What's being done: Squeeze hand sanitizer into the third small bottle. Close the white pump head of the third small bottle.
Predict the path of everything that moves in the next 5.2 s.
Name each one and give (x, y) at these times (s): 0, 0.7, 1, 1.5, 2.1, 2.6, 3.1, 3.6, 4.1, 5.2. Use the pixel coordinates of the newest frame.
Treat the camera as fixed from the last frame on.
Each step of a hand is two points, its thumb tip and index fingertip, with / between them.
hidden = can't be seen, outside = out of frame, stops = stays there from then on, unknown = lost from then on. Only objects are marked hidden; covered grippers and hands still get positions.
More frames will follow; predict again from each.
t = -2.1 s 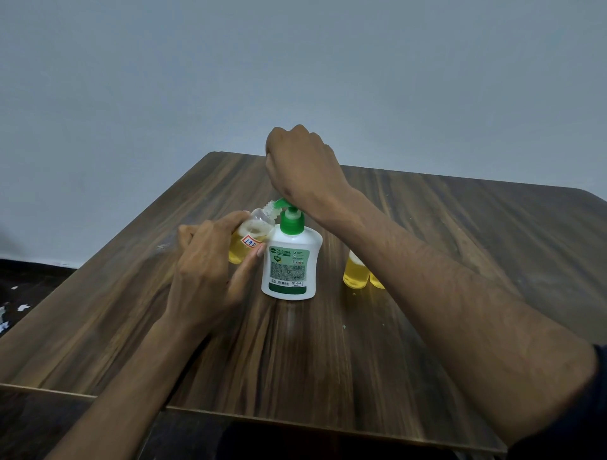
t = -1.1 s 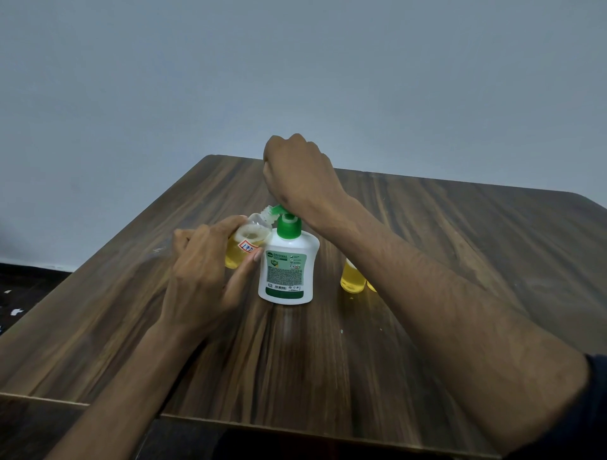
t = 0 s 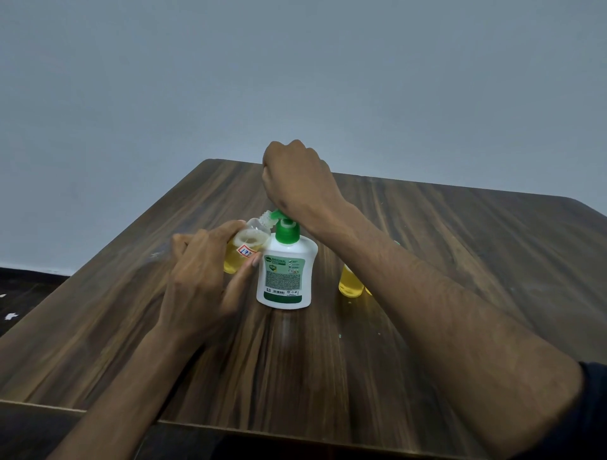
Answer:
small clear bottle with red and white label: (245, 246) (246, 246) (244, 247) (229, 243) (393, 329) (429, 332) (425, 330) (425, 329) (422, 334) (424, 335)
white pump head with dip tube: hidden hidden hidden hidden (489, 335) (512, 327) (553, 289) (496, 293) (446, 314) (450, 313)
left hand: (253, 254)/(238, 227) (253, 251)/(240, 226) (248, 253)/(235, 230) (240, 254)/(220, 234) (406, 343)/(380, 318) (436, 349)/(429, 325) (431, 346)/(422, 323) (428, 347)/(420, 324) (428, 346)/(421, 321) (437, 346)/(426, 324)
right hand: (283, 166)/(277, 169) (281, 166)/(279, 169) (283, 151)/(281, 156) (307, 140)/(307, 144) (493, 266)/(488, 266) (497, 328)/(499, 308) (525, 289)/(516, 271) (478, 300)/(465, 287) (432, 321)/(431, 311) (443, 327)/(448, 317)

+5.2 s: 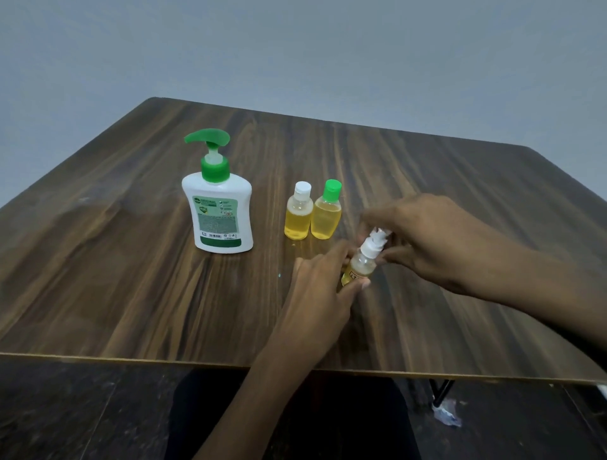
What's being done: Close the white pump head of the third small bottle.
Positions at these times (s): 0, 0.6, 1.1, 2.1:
small clear bottle with red and white label: (358, 269) (358, 270) (361, 270) (361, 226)
white pump head with dip tube: (374, 244) (378, 242) (380, 241) (370, 197)
left hand: (369, 278)/(361, 259) (369, 279)/(362, 261) (370, 279)/(364, 259) (344, 296)/(331, 250)
right hand: (371, 259)/(374, 249) (354, 249)/(374, 244) (363, 248)/(375, 238) (360, 231)/(366, 225)

